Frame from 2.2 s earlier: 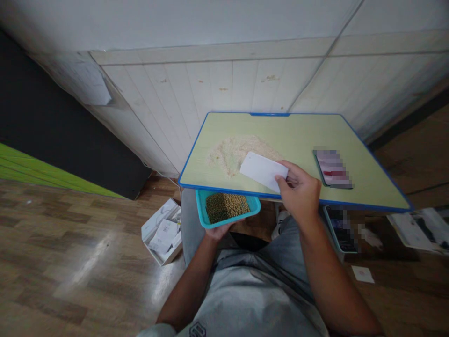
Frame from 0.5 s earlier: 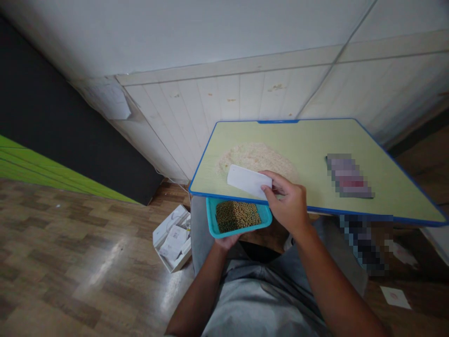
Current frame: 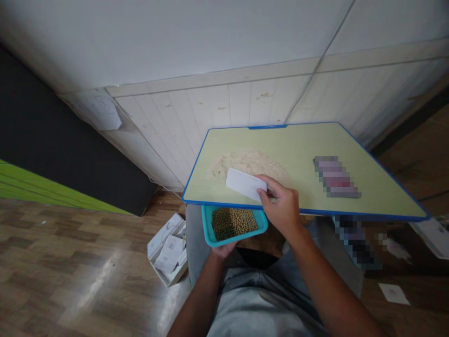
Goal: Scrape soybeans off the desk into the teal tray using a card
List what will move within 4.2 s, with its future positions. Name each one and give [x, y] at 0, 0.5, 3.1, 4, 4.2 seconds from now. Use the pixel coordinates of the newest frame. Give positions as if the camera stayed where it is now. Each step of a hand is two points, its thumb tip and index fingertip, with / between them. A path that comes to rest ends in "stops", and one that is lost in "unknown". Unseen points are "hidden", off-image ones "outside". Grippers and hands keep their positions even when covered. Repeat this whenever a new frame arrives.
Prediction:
white card: [246, 184] [265, 171] [247, 188] [272, 163] [269, 160]
right hand: [260, 190]/[251, 178] [275, 180]/[273, 166] [261, 193]/[253, 182] [281, 173]/[278, 158] [279, 168]/[276, 154]

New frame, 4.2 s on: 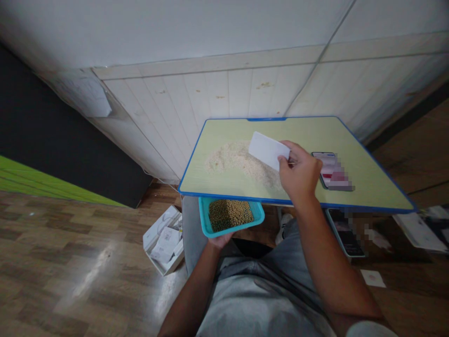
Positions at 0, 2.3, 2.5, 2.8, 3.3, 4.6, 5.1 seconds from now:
white card: [269, 151] [260, 165] [257, 167] [255, 171] [239, 181] [226, 160] [227, 170]
right hand: [279, 159]/[276, 144] [274, 169]/[266, 157] [272, 171]/[263, 159] [269, 176]/[260, 165] [253, 186]/[243, 176] [241, 159]/[229, 151] [245, 170]/[230, 164]

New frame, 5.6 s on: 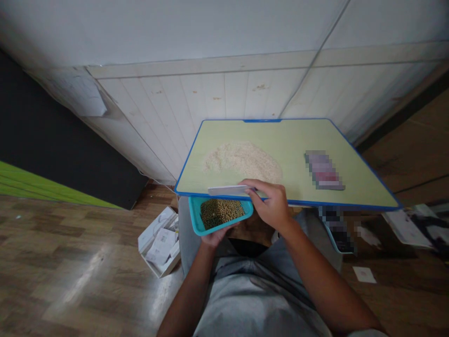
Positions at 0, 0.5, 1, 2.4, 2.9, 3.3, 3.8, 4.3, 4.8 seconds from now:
white card: [230, 191] [250, 149] [240, 151] [240, 164] [238, 167] [238, 166] [239, 165] [241, 165] [241, 173]
right hand: [248, 187]/[237, 186] [263, 152]/[254, 141] [255, 153]/[244, 144] [256, 164]/[243, 156] [255, 168]/[242, 160] [255, 167]/[243, 160] [255, 166]/[243, 158] [258, 166]/[246, 158] [257, 172]/[245, 166]

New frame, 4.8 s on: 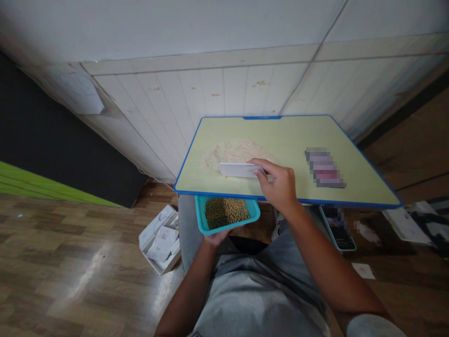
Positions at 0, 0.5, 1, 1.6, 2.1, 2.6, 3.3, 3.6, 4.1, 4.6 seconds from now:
white card: [241, 170] [239, 177] [241, 175] [233, 190] [239, 165] [253, 146] [238, 157] [264, 144] [248, 157] [254, 155]
right hand: [257, 170]/[245, 164] [255, 177]/[243, 173] [256, 178]/[245, 172] [252, 190]/[239, 188] [253, 172]/[243, 161] [263, 154]/[257, 141] [252, 164]/[243, 154] [272, 153]/[269, 140] [258, 162]/[253, 149] [266, 160]/[259, 147]

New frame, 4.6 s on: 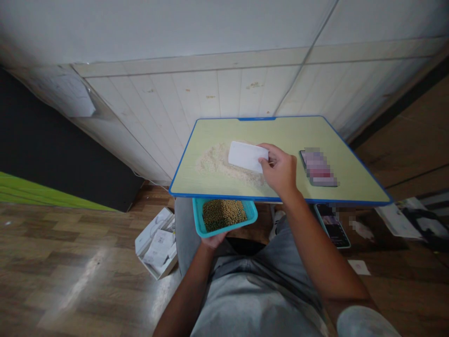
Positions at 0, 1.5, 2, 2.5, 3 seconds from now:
white card: [248, 156] [243, 164] stops
right hand: [260, 161]/[253, 148] [257, 167]/[248, 153] stops

